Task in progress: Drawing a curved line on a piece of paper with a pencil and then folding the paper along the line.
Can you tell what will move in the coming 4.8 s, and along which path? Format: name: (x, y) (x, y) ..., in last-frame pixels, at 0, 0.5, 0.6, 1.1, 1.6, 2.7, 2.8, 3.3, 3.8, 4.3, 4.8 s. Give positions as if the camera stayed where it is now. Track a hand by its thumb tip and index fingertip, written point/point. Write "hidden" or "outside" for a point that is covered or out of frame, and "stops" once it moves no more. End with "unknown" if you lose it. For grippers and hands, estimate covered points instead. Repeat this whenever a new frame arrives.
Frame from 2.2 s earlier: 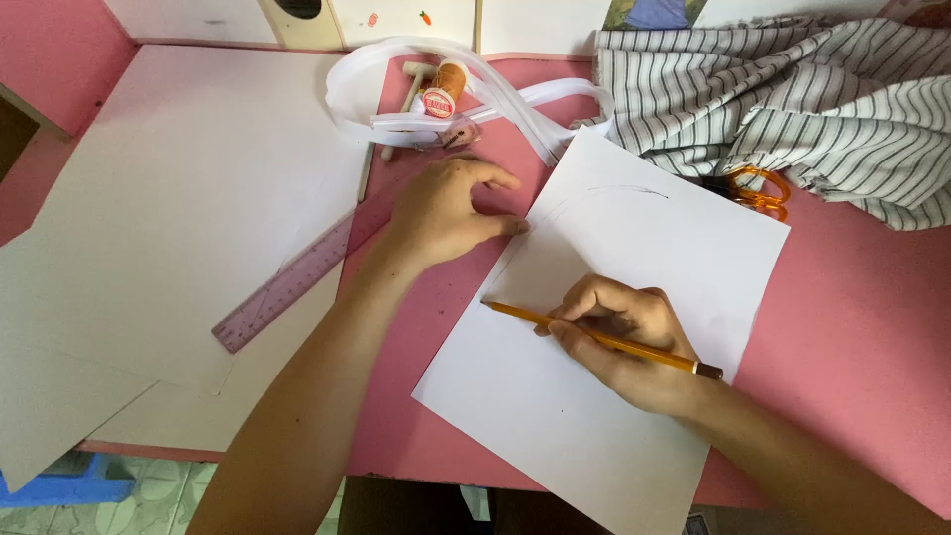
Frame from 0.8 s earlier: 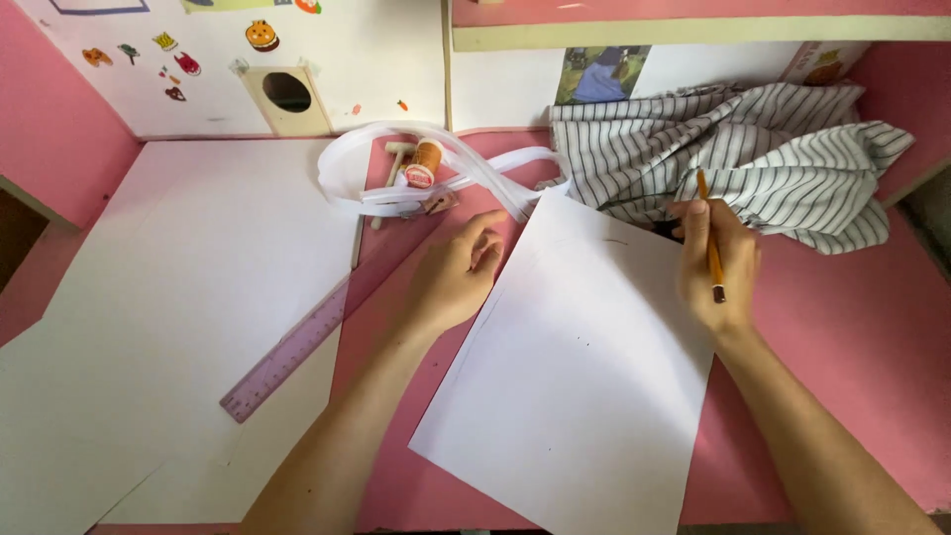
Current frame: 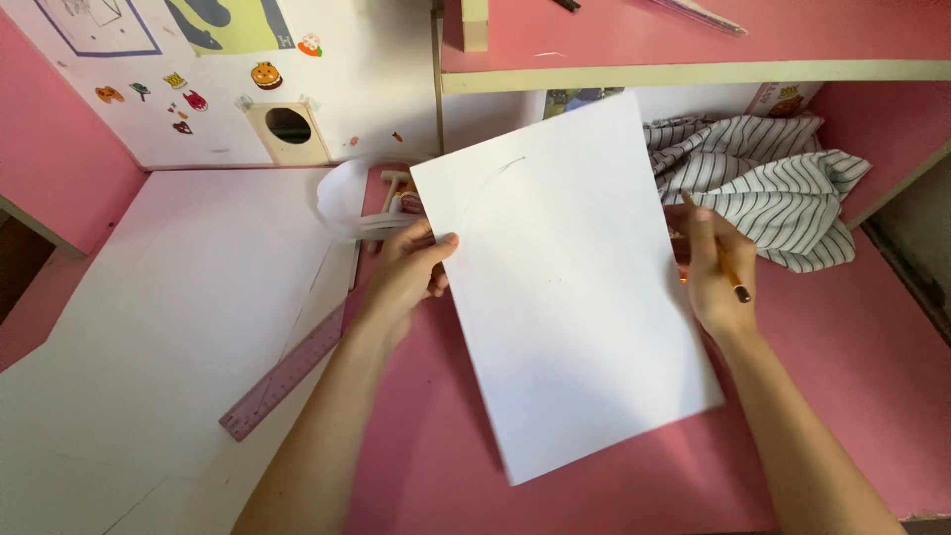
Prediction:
white paper sheet with curved line: (559, 282) (577, 294) (577, 293) (581, 313) (607, 347) (618, 368) stops
orange pencil: (721, 257) (696, 243) (699, 244) (691, 253) (734, 257) (621, 293) (622, 293) (619, 295) (617, 299) (614, 304) (611, 306)
left hand: (459, 238)/(458, 231) (476, 274)/(474, 249) (476, 276)/(473, 251) (439, 248)/(435, 223) (474, 309)/(457, 321) (477, 324)/(458, 336) stops
right hand: (698, 205)/(665, 222) (660, 252)/(656, 220) (659, 249)/(654, 219) (653, 258)/(639, 222) (750, 195)/(678, 195) (550, 275)/(562, 291) (551, 273)/(563, 290) (546, 274)/(556, 293) (544, 277)/(555, 294) (537, 285)/(551, 301) (530, 291)/(547, 307)

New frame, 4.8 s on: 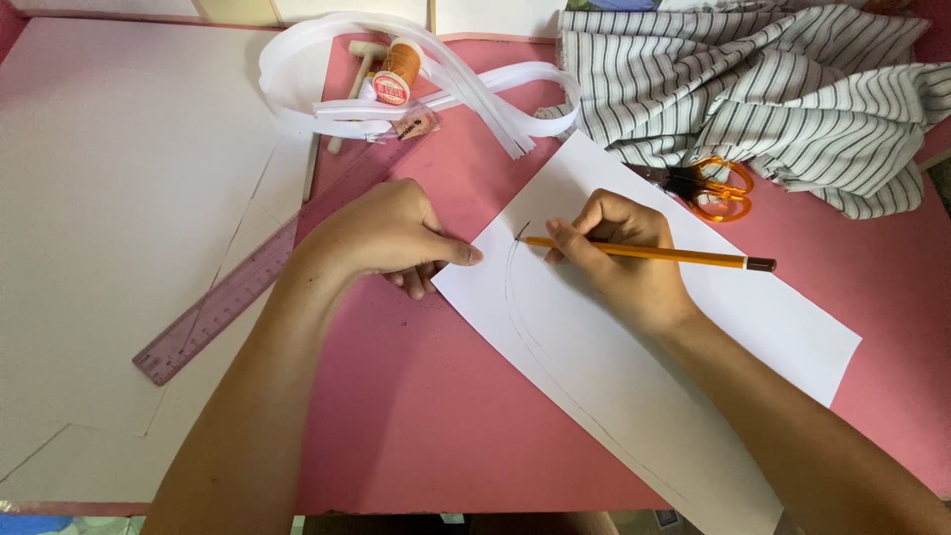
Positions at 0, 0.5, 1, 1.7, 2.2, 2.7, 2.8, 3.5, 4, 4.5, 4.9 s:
right hand: (543, 224)/(563, 247) (537, 234)/(557, 256) (536, 236)/(553, 258) (538, 236)/(560, 257) (536, 239)/(558, 260) (535, 247)/(559, 271) (535, 251)/(559, 274) (537, 251)/(560, 274) (536, 264)/(563, 286) stops

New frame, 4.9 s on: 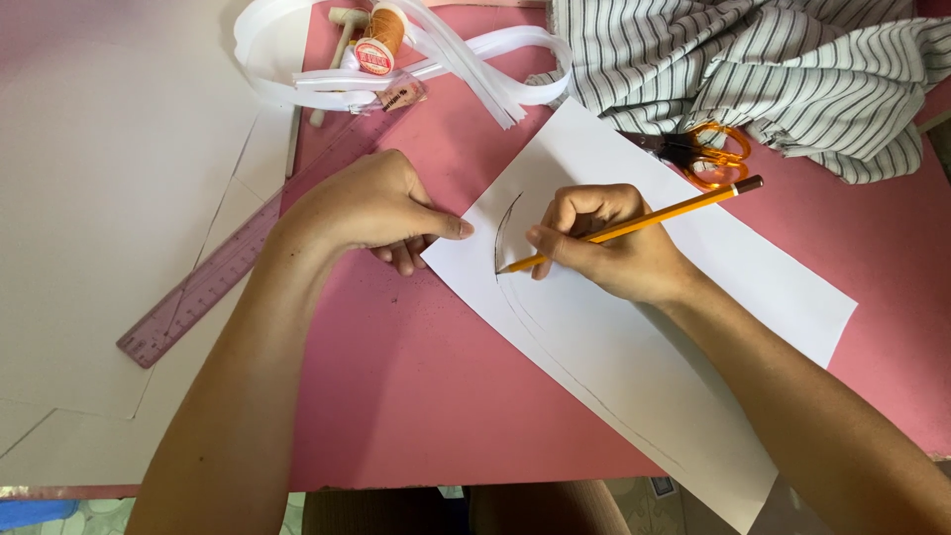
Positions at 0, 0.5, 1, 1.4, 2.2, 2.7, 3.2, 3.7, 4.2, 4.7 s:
white paper sheet with curved line: (630, 293) (630, 295) (631, 294) (638, 282) (632, 272) stops
orange pencil: (630, 226) (631, 230) (631, 227) (715, 159) (646, 188) (638, 196) (633, 202) stops
left hand: (460, 240)/(434, 252) (460, 239)/(434, 249) (462, 238)/(438, 250) (455, 234)/(448, 229) (459, 218)/(445, 206) stops
right hand: (530, 237)/(558, 260) (529, 249)/(560, 268) (530, 247)/(561, 267) (620, 134)/(641, 164) (557, 158)/(574, 188) (546, 168)/(563, 193) (540, 178)/(559, 203) (534, 188)/(552, 209) (533, 190)/(551, 211) (528, 195)/(549, 218)

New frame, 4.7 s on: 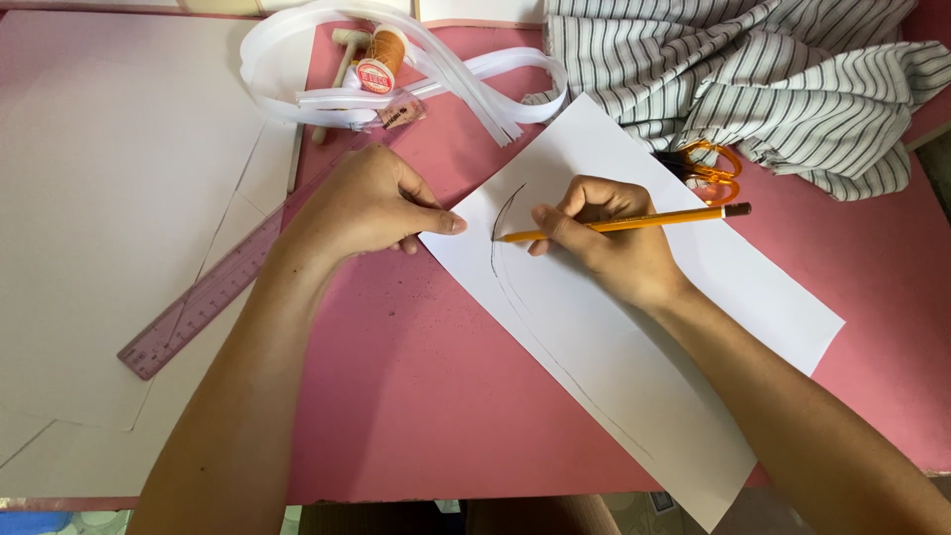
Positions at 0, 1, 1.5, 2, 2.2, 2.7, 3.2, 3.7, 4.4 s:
white paper sheet with curved line: (621, 284) (619, 284) (620, 284) (620, 283) (620, 283) (620, 283) (620, 282) (624, 267) (588, 297)
orange pencil: (623, 224) (622, 226) (622, 226) (623, 228) (623, 228) (625, 229) (625, 228) (700, 185) (601, 216)
left hand: (458, 231)/(442, 221) (459, 230)/(441, 220) (459, 232)/(443, 222) (458, 233)/(442, 222) (455, 232)/(442, 221) (458, 232)/(442, 219) (461, 230)/(442, 219) (446, 194)/(455, 168) (443, 178)/(455, 149)
right hand: (523, 211)/(544, 234) (524, 215)/(545, 237) (527, 220)/(546, 244) (528, 227)/(554, 249) (533, 235)/(559, 256) (535, 241)/(565, 261) (540, 245)/(570, 265) (632, 145)/(643, 184) (522, 194)/(542, 214)

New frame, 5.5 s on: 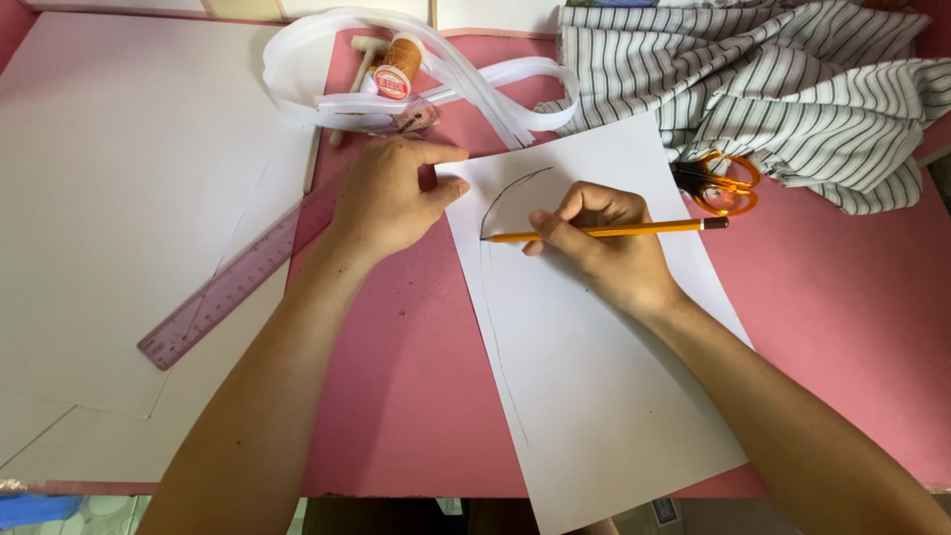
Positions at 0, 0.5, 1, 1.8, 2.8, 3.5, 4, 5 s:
white paper sheet with curved line: (597, 305) (595, 304) (595, 304) (596, 304) (595, 304) (595, 310) (602, 301) (530, 318)
orange pencil: (605, 230) (606, 235) (607, 238) (606, 245) (608, 246) (720, 191) (680, 202) (681, 202)
left hand: (459, 184)/(466, 157) (460, 183)/(467, 156) (459, 184)/(466, 157) (459, 184)/(469, 156) (459, 184)/(469, 155) (450, 229)/(478, 148) (474, 238)/(478, 127) (471, 196)/(472, 162)
right hand: (525, 218)/(542, 239) (526, 225)/(544, 246) (526, 229)/(545, 250) (529, 242)/(551, 265) (533, 256)/(557, 274) (657, 152)/(679, 189) (626, 153)/(628, 195) (635, 165)/(627, 178)

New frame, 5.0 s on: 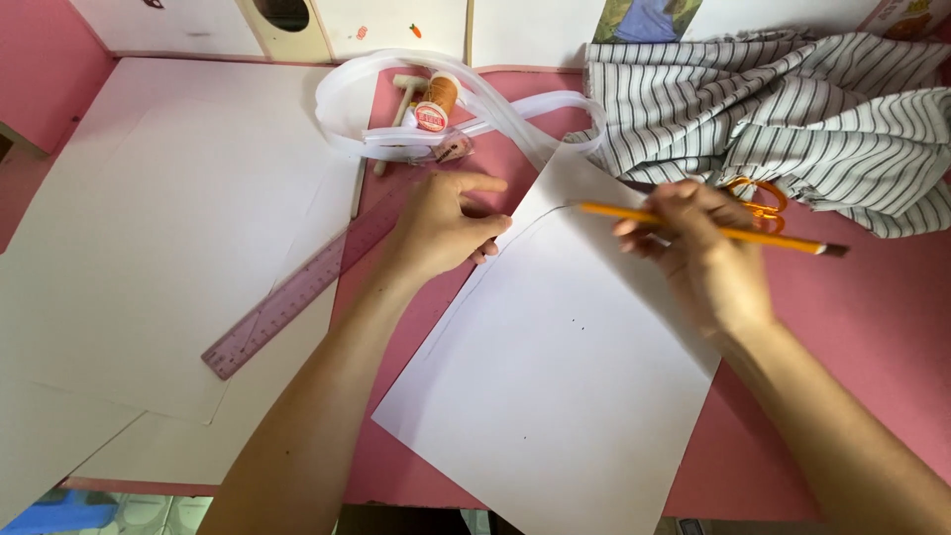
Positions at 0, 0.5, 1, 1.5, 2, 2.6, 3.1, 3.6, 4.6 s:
orange pencil: (710, 229) (618, 291) (644, 265) (640, 268) (637, 268) (634, 270) (628, 273) (627, 276) (612, 290)
left hand: (506, 222)/(506, 191) (486, 246)/(490, 203) stops
right hand: (664, 195)/(657, 207) (552, 270)/(554, 266) (588, 239)/(585, 238) (591, 236)/(584, 239) (587, 237)/(581, 241) (585, 242)/(578, 245) (581, 245)/(577, 250) (579, 252)/(576, 256) (559, 267)/(565, 269)

